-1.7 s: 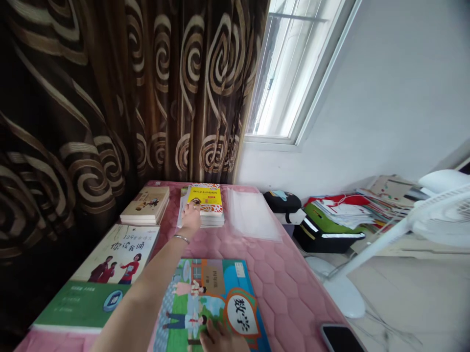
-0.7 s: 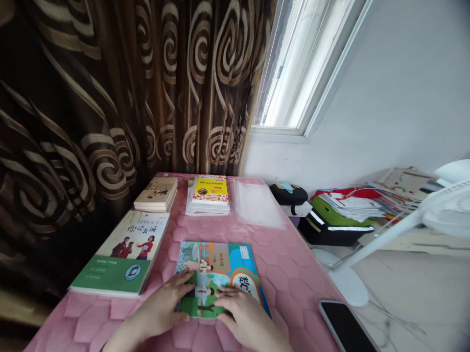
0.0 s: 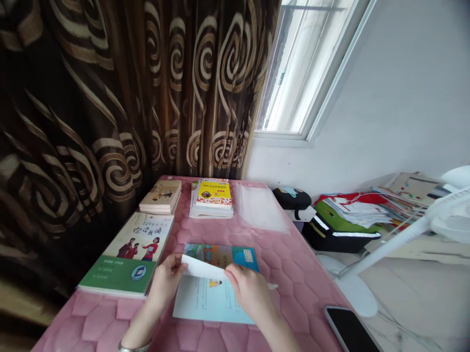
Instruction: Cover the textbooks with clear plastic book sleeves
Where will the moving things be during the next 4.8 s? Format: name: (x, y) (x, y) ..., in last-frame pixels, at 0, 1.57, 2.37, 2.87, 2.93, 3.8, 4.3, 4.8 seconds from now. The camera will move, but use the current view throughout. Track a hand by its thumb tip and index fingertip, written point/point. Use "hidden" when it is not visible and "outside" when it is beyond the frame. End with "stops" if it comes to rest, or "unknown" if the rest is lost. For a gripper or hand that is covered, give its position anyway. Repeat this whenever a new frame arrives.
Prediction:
math textbook: (217, 282) (223, 271) (222, 275) (223, 275) (222, 274) (222, 269) stops
clear plastic book sleeve: hidden (225, 235) (221, 233) (224, 232) (224, 232) (220, 226) stops
left hand: (187, 262)/(185, 258) (196, 208)/(193, 208) (191, 235)/(190, 232) (195, 235)/(192, 232) (194, 234)/(192, 232) (191, 231)/(189, 233) stops
right hand: (229, 270)/(228, 277) (207, 254)/(201, 239) (203, 259)/(198, 246) (202, 260)/(197, 247) (202, 259)/(198, 247) (248, 235)/(249, 234) stops

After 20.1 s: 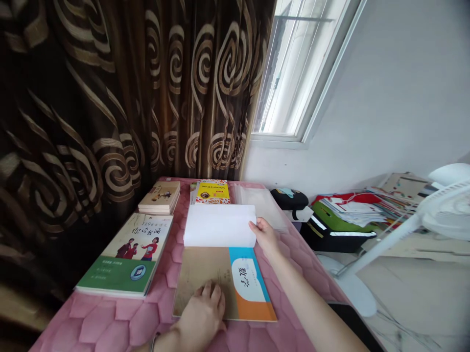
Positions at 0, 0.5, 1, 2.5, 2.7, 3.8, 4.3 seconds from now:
math textbook: (222, 262) (222, 288) (223, 288) (220, 281) stops
clear plastic book sleeve: (221, 223) (221, 249) (220, 247) stops
right hand: (248, 221)/(251, 226) (247, 238)/(251, 245) (248, 237)/(249, 241) (231, 256)/(229, 245) (231, 256)/(229, 245) (234, 236)/(239, 228) (235, 238)/(239, 229)

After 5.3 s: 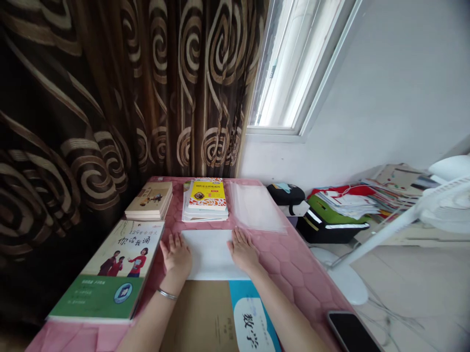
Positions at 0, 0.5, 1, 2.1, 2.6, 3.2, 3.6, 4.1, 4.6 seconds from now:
left hand: (189, 248)/(186, 235) (211, 249)/(211, 233) (198, 243)/(195, 229) (183, 268)/(183, 254) (184, 268)/(184, 254) (184, 268)/(183, 254) (242, 262)/(240, 247) stops

